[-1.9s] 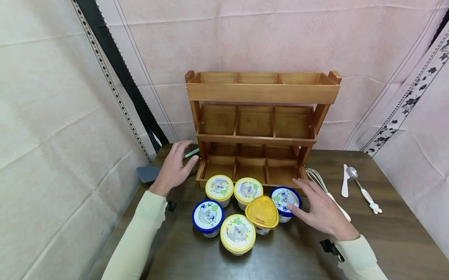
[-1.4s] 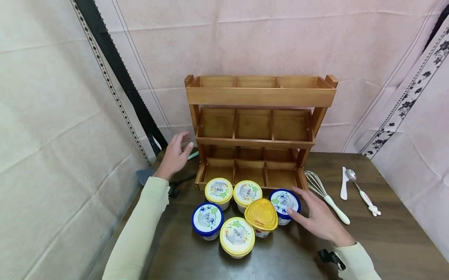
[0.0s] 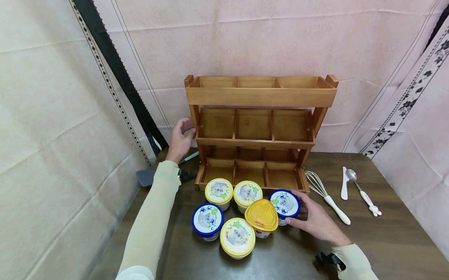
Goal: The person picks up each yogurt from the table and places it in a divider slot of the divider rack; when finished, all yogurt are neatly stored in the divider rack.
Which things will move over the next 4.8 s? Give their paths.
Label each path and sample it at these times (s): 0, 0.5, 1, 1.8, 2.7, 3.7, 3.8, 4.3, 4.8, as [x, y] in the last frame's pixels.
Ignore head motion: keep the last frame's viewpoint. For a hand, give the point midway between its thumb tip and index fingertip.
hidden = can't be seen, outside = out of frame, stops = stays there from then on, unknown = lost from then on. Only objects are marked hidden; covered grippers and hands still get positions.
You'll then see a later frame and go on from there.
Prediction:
yogurt cup with round blue lid: [285, 206] [288, 202] [293, 191] [295, 172] [287, 173] stops
right hand: [287, 204] [291, 199] [297, 189] [299, 170] [289, 172] [283, 170] [279, 171] [264, 177] [256, 184]

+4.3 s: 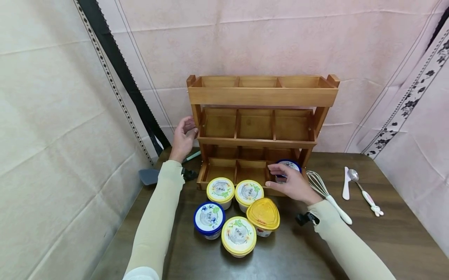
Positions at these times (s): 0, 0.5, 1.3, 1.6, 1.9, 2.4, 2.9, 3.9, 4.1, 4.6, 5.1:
yogurt cup with round yellow lid: [248, 194] [248, 194] [249, 195] [249, 195] [249, 194] [250, 189] [253, 179] [251, 168] stops
right hand: [265, 176] [258, 183] [251, 188] [251, 189] [251, 190] [252, 185] [256, 175] [253, 166] [253, 167] [254, 169] [254, 165]

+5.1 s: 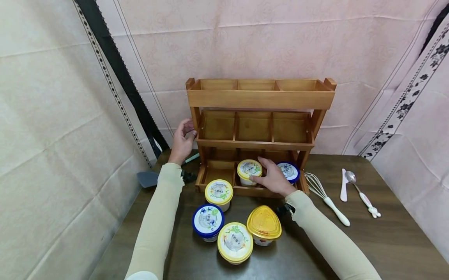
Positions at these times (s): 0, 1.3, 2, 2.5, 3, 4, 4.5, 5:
yogurt cup with round yellow lid: [219, 194] [219, 194] [218, 195] [218, 195] [218, 193] [219, 169] [220, 167] [215, 169]
right hand: [253, 167] [227, 177] [221, 190] [220, 191] [220, 188] [223, 165] [222, 164] [217, 167]

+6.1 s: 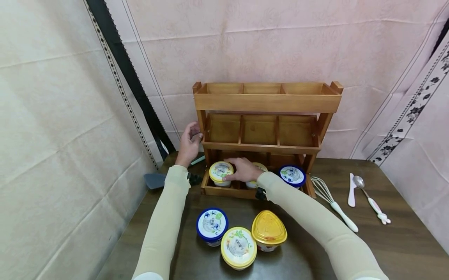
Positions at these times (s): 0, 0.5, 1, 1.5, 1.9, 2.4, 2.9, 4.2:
yogurt cup with triangular yellow lid: [269, 230] [269, 230] [269, 230] [269, 230] [269, 230] [269, 230] [269, 231] [282, 195]
right hand: [222, 170] [227, 169] [239, 169] [256, 179] [266, 193] [276, 206] [272, 224] [285, 191]

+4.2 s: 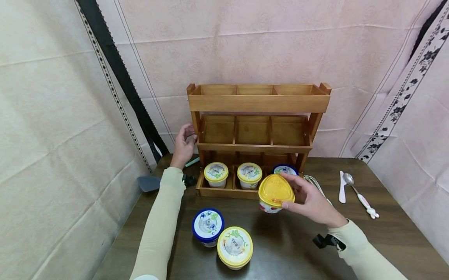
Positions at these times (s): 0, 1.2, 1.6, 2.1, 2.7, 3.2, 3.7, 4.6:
yogurt cup with triangular yellow lid: [276, 193] [295, 141] [300, 134] [298, 130] [295, 130] stops
right hand: [279, 189] [301, 140] [306, 134] [303, 129] [299, 127] [304, 126] [308, 128] [277, 158]

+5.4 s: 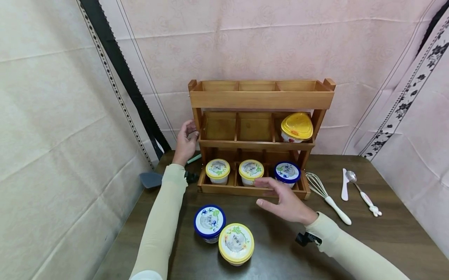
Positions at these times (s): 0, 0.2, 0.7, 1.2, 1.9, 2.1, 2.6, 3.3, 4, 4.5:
yogurt cup with round yellow lid: [236, 244] [236, 244] [236, 244] [236, 244] [240, 232] [242, 225] [249, 202] [255, 165] [257, 137] [257, 128]
right hand: [254, 192] [249, 202] [241, 227] [240, 236] [244, 228] [246, 222] [252, 198] [259, 163] [262, 138] [262, 130]

